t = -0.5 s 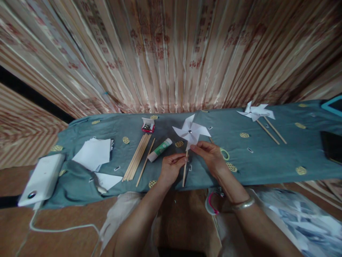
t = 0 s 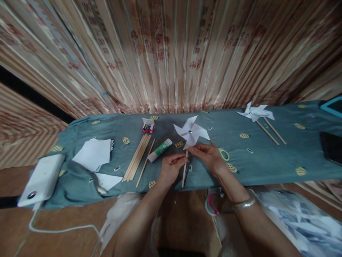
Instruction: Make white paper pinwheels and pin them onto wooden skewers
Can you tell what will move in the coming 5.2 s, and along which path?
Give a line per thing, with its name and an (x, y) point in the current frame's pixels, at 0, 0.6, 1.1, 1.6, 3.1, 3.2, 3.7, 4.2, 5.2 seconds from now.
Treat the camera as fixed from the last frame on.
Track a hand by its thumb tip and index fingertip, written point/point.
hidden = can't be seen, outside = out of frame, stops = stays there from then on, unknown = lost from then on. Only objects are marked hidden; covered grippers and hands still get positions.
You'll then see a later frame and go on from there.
right hand: (189, 149)/(190, 151) (208, 135)/(209, 138) (205, 138)/(207, 140) (200, 142)/(205, 147) (189, 147)/(193, 155) (194, 144)/(198, 154) (208, 137)/(208, 137) (204, 140)/(205, 142) (195, 145)/(199, 151)

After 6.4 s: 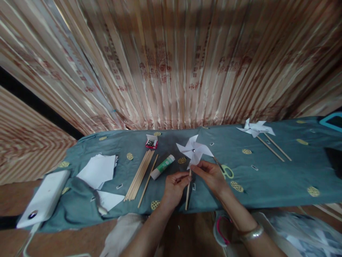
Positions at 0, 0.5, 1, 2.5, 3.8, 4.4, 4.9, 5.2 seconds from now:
white paper pinwheel on a wooden skewer: (193, 155) (190, 153) (194, 156) (201, 160) (192, 153) stops
left hand: (194, 178)/(192, 175) (191, 176)/(189, 174) (195, 179)/(193, 176) (198, 184)/(198, 182) (192, 175)/(191, 172) stops
right hand: (190, 167)/(193, 171) (195, 165)/(196, 171) (216, 152)/(212, 159) (212, 152)/(212, 158) (200, 157)/(202, 162) (194, 161)/(197, 167) (206, 154)/(206, 164) (211, 150)/(212, 153)

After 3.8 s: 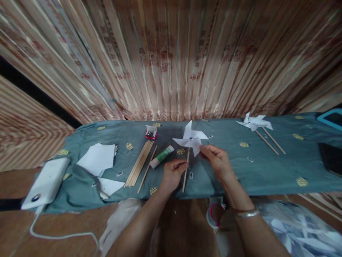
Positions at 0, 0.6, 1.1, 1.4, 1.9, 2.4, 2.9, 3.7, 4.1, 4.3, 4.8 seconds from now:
right hand: (199, 147)/(200, 153) (193, 151)/(195, 157) (205, 144)/(204, 154) (210, 141)/(210, 144) (209, 140)/(207, 142) (205, 142)/(206, 144) (202, 144)/(204, 145) (197, 146)/(199, 145) (194, 148)/(196, 145) stops

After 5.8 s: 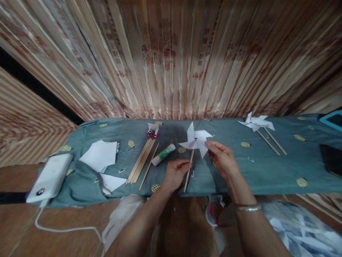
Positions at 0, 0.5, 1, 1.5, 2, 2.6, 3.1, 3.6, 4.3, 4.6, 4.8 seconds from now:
right hand: (205, 144)/(205, 144) (201, 146)/(202, 147) (197, 147)/(200, 151) (196, 147)/(196, 153) (216, 140)/(217, 143) (205, 144)/(208, 144) (202, 146)/(204, 148) (197, 149)/(199, 151) (190, 150)/(194, 156) (187, 157)/(190, 160) (187, 159)/(190, 163)

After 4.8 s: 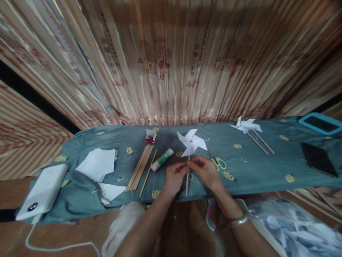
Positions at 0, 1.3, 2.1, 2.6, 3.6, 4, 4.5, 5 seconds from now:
white paper pinwheel on a wooden skewer: (190, 146) (244, 127) (242, 132) stops
white square sheet of paper: (97, 163) (97, 163) (97, 163) (97, 163) (100, 162) (112, 160) (110, 154) (106, 161)
left hand: (190, 167)/(191, 165) (198, 178)/(201, 178) unknown
right hand: (186, 163)/(189, 166) (242, 131)/(248, 129) (200, 170)/(199, 168) (171, 158)/(168, 158) (183, 162)/(180, 162) (187, 162)/(184, 161) (194, 168)/(189, 167) (187, 173)/(184, 172)

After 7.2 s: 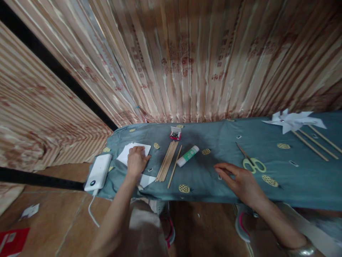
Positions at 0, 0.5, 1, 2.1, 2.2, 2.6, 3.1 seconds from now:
white square sheet of paper: (140, 151) (139, 153) (139, 153) (188, 155) (210, 163) (225, 169) (224, 174)
left hand: (148, 155)/(144, 148) (142, 156)/(143, 156) (140, 157)/(142, 155) (172, 159)/(170, 158) (195, 165)/(191, 165) (218, 173)/(213, 172) (208, 184)/(217, 175)
right hand: (217, 170)/(213, 169) (216, 170)/(212, 169) (216, 169)/(212, 170) (224, 167)/(219, 163) (233, 166)/(229, 157) (229, 189)/(221, 174) (232, 187)/(223, 185)

